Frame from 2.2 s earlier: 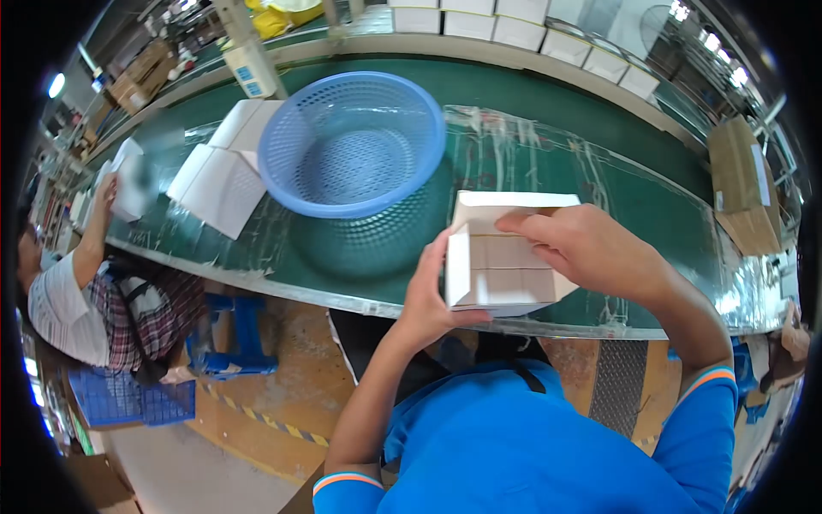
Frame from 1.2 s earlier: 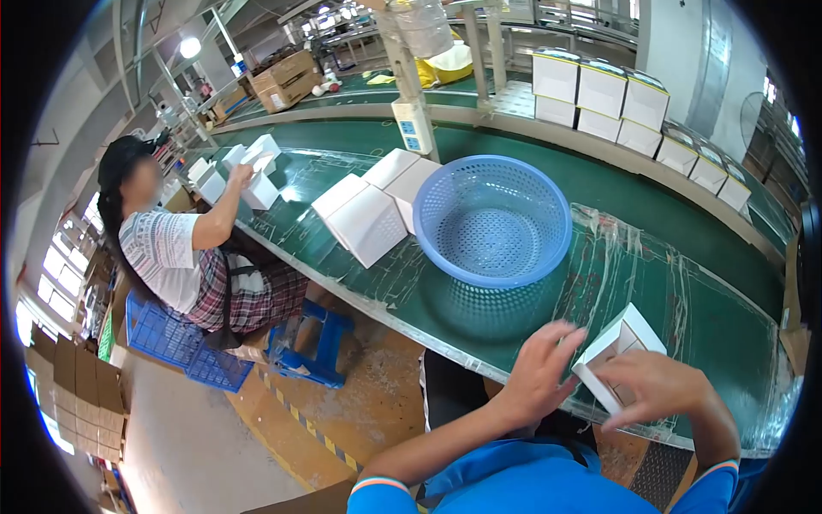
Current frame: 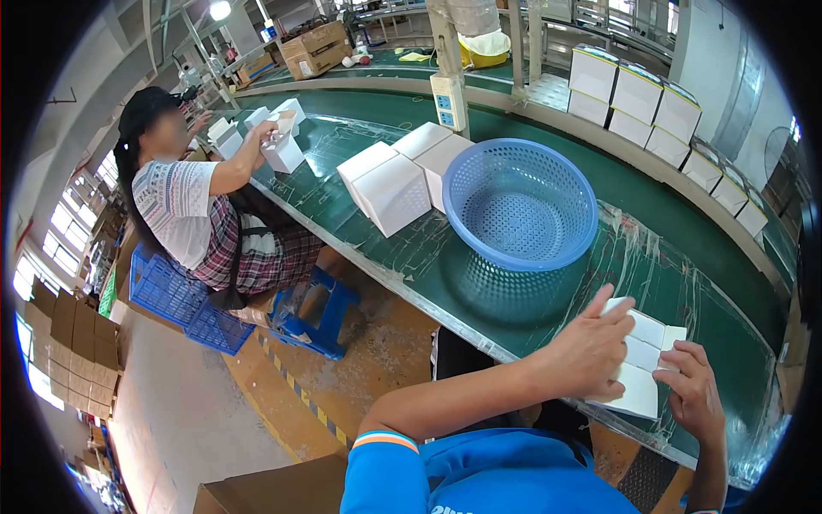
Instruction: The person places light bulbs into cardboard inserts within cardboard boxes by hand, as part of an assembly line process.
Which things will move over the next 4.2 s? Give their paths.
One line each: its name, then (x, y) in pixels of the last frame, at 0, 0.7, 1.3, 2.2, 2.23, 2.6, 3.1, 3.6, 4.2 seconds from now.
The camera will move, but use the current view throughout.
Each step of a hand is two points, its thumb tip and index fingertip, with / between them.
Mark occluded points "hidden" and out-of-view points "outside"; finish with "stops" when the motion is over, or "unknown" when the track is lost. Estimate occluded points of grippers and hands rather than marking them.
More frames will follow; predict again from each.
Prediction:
white cardboard box with small bulb cartons: (635, 359) (618, 350) (620, 350) (620, 350) (620, 350) (620, 350) (620, 351) (619, 352) (622, 346)
left hand: (615, 387)/(608, 354) (595, 389)/(595, 310) (602, 379)/(615, 291) (596, 378)/(604, 297) stops
right hand: (672, 384)/(665, 372) (651, 365)/(649, 340) (655, 363)/(652, 334) (656, 361)/(653, 334) (656, 362)/(652, 334) (656, 362)/(652, 333) (656, 369)/(656, 336) (652, 376)/(653, 337) (661, 354)/(662, 340)

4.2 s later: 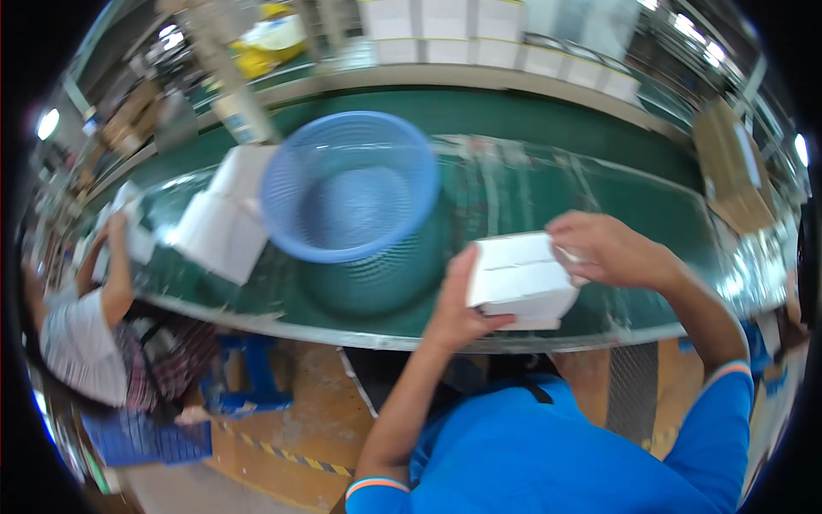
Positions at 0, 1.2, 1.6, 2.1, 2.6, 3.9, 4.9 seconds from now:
right hand: (571, 269)/(564, 254) (560, 258)/(553, 245) (561, 256)/(557, 244) (561, 259)/(558, 250) (528, 275)/(516, 267) (535, 267)/(530, 258) (541, 268)/(525, 254)

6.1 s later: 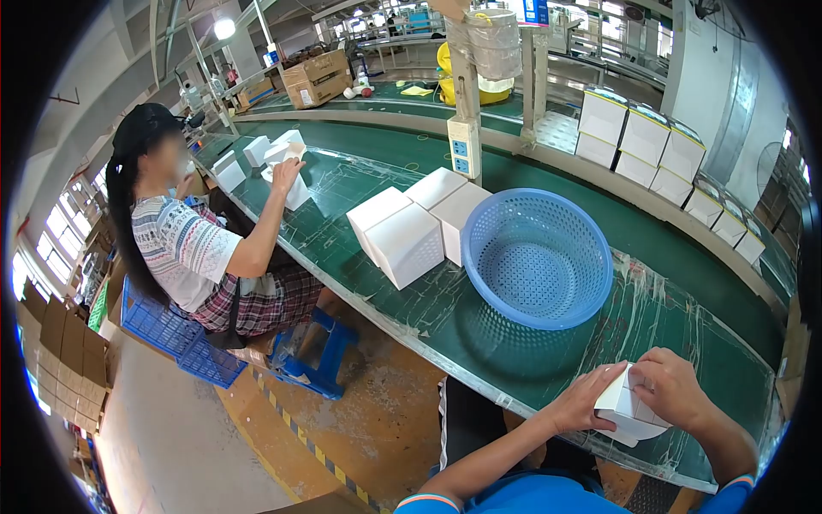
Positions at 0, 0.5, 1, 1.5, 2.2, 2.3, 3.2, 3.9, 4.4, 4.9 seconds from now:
white cardboard box with small bulb cartons: (631, 405) (633, 405) (634, 400) (636, 401) (640, 404) (650, 401) (646, 406) (639, 406) stops
right hand: (639, 388)/(637, 375) (640, 391)/(642, 374) (640, 388)/(644, 375) (640, 387)/(643, 377) (642, 368)/(638, 356) (686, 410)/(683, 395) (662, 445)/(669, 440) (665, 426)/(669, 410) (667, 421)/(670, 396) (668, 424)/(670, 408)

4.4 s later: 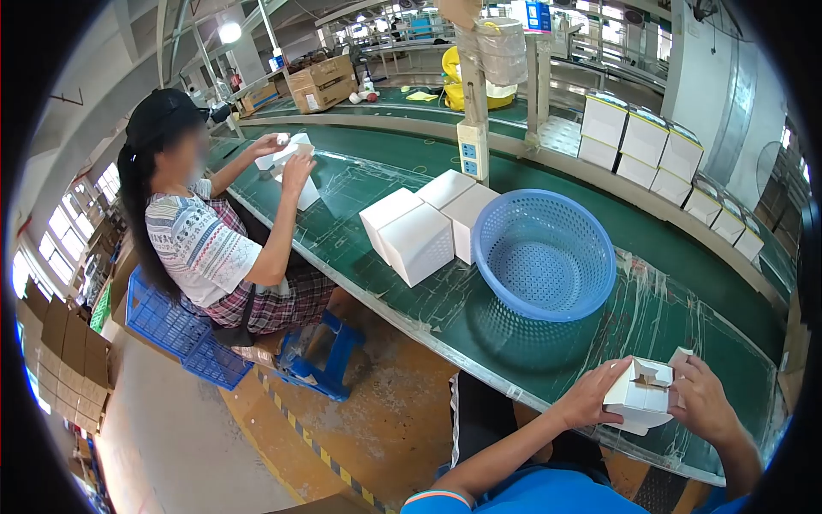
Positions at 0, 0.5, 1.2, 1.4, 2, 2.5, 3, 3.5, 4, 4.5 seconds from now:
right hand: (673, 407)/(674, 381) (673, 410)/(675, 394) (671, 403)/(674, 394) (665, 412)/(668, 406) (669, 412)/(672, 403) (670, 411)/(672, 402) (676, 406)/(674, 397) (657, 404)/(658, 394) (655, 412)/(656, 399) (654, 411)/(658, 405)

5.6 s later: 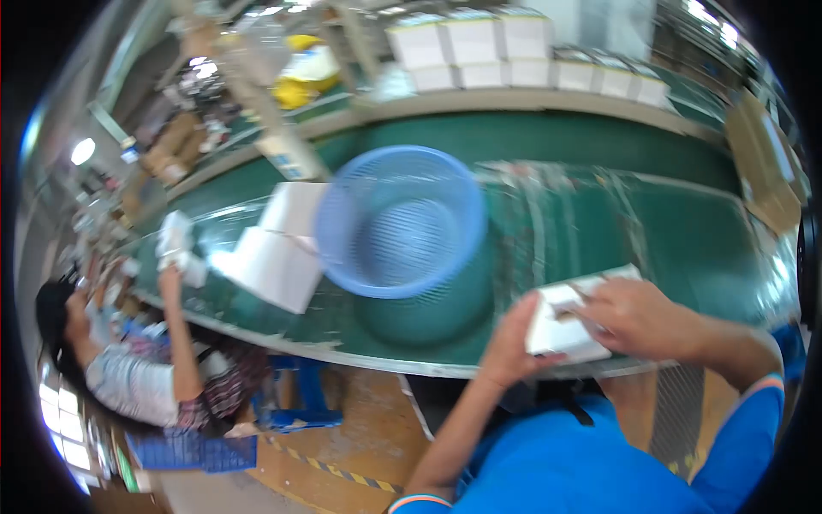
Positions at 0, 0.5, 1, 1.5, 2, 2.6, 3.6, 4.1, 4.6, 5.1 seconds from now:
white cardboard box with small bulb cartons: (578, 319) (576, 319) (575, 324) (575, 324) (575, 321) (571, 321) (551, 327) (554, 331) (556, 323) (569, 310)
left hand: (561, 359)/(530, 292) (560, 355)/(537, 291) (559, 356)/(537, 289) (560, 356)/(537, 288) (561, 356)/(538, 289) (560, 356)/(537, 288) (527, 374)/(486, 301) outside outside (587, 305)/(595, 287)
right hand: (598, 333)/(577, 312) (594, 333)/(590, 320) (582, 355)/(578, 347) (579, 343)/(576, 331) (577, 340)/(576, 329) (575, 344)/(573, 336) (622, 335)/(609, 324) (592, 320)/(587, 313) (598, 306)/(601, 304) (613, 280)/(605, 272)

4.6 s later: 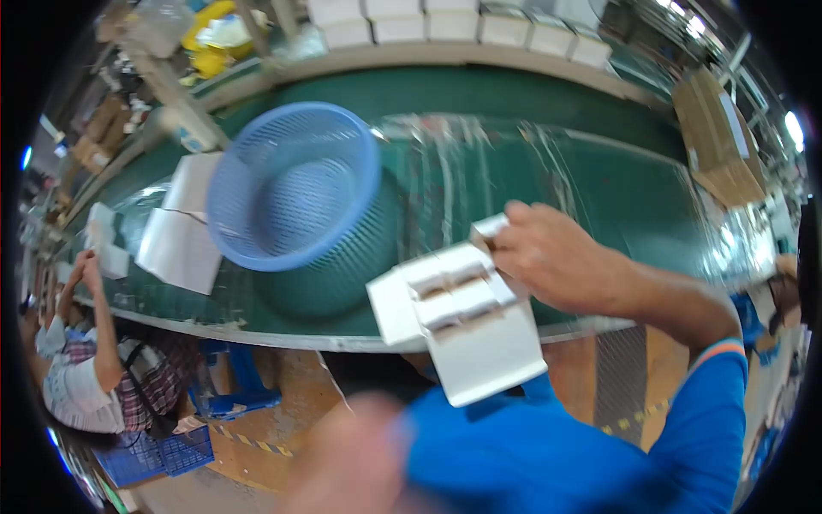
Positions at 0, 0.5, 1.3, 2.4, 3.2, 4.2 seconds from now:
white cardboard box with small bulb cartons: (459, 292) (475, 276) (483, 264) (485, 275) (487, 266) (471, 289)
left hand: outside (496, 270)/(506, 249) (484, 242)/(481, 238) (498, 260)/(498, 243) (484, 267)/(491, 230) (468, 286)/(467, 248)
right hand: (510, 271)/(513, 268) (527, 242)/(516, 231) (531, 252)/(532, 251) (524, 255)/(530, 255) (518, 236)/(523, 235) (505, 256)/(502, 252)

